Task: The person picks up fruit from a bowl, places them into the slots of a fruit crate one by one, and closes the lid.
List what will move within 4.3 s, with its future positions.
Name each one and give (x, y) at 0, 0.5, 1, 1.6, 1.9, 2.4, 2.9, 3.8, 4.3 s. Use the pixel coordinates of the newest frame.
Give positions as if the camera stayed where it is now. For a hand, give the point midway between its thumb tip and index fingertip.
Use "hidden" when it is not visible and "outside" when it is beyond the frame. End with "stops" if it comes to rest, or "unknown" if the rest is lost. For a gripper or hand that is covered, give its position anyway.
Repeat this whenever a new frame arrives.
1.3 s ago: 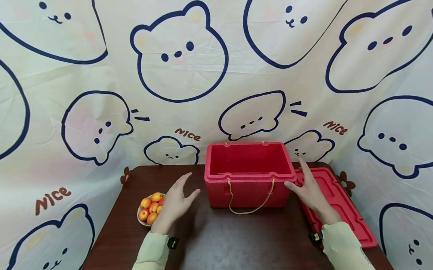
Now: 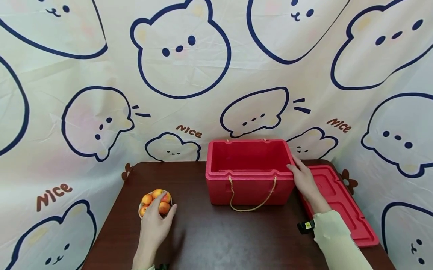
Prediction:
red foam crate with rope handles: (251, 172) (250, 173) (250, 181) (249, 190) (246, 194) (240, 196) stops
left hand: (166, 199) (150, 205) (150, 205) (148, 204) (146, 204) (145, 203) (144, 199) stops
right hand: (286, 157) (287, 160) (288, 166) (290, 176) (289, 182) (284, 187) stops

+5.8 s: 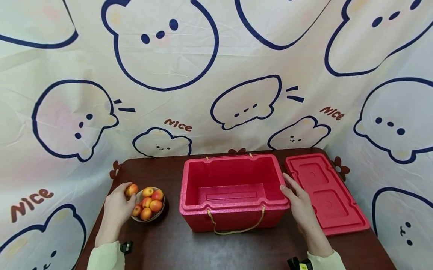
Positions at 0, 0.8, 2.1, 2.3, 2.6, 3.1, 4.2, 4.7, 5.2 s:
small orange-red fruit: (132, 191) (128, 183) (138, 175) (138, 174) (141, 170) (144, 167) (158, 157) (165, 152) (172, 150)
left hand: (129, 189) (126, 182) (136, 175) (136, 173) (139, 171) (143, 169) (156, 158) (164, 154) (170, 152)

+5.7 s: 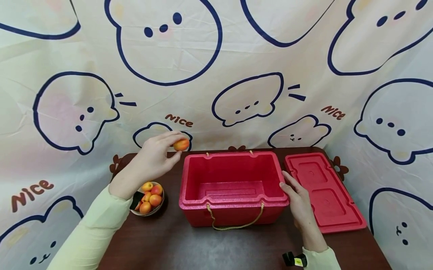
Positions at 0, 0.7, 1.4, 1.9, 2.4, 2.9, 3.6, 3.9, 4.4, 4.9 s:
small orange-red fruit: (181, 145) (193, 145) (204, 151) (211, 158) (216, 163) (218, 167) (215, 173) (215, 175) (222, 186) (222, 186)
left hand: (180, 146) (192, 148) (203, 154) (210, 161) (215, 167) (216, 171) (213, 178) (214, 179) (213, 179) (206, 168)

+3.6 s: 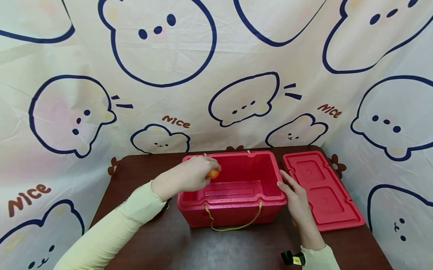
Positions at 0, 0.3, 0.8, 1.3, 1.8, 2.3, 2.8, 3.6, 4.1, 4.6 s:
small orange-red fruit: (212, 173) (212, 175) (219, 187) stops
left hand: (211, 178) (211, 179) (210, 179) (203, 168) (175, 143) (146, 146) (141, 170) (143, 187) stops

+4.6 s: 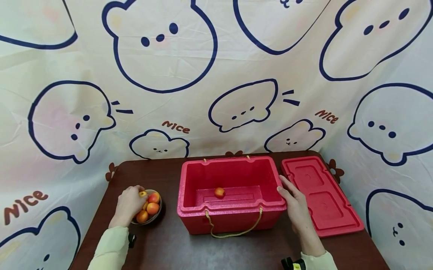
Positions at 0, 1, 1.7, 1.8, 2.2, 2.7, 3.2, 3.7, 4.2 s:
small yellow-orange fruit: (143, 195) (140, 192) (138, 189) (138, 189) (138, 186) (138, 184) (141, 176) (142, 172) (143, 167)
left hand: (142, 194) (139, 193) (137, 189) (138, 190) (137, 185) (138, 183) (139, 175) (141, 172) (142, 167)

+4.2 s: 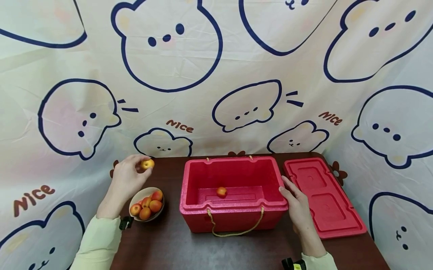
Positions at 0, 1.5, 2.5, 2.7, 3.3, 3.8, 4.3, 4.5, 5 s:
small yellow-orange fruit: (147, 164) (158, 150) (170, 149) (172, 148) (179, 149) (184, 149) (188, 151) (191, 152) (196, 154)
left hand: (146, 165) (158, 151) (170, 151) (171, 151) (178, 152) (184, 153) (189, 155) (191, 156) (196, 159)

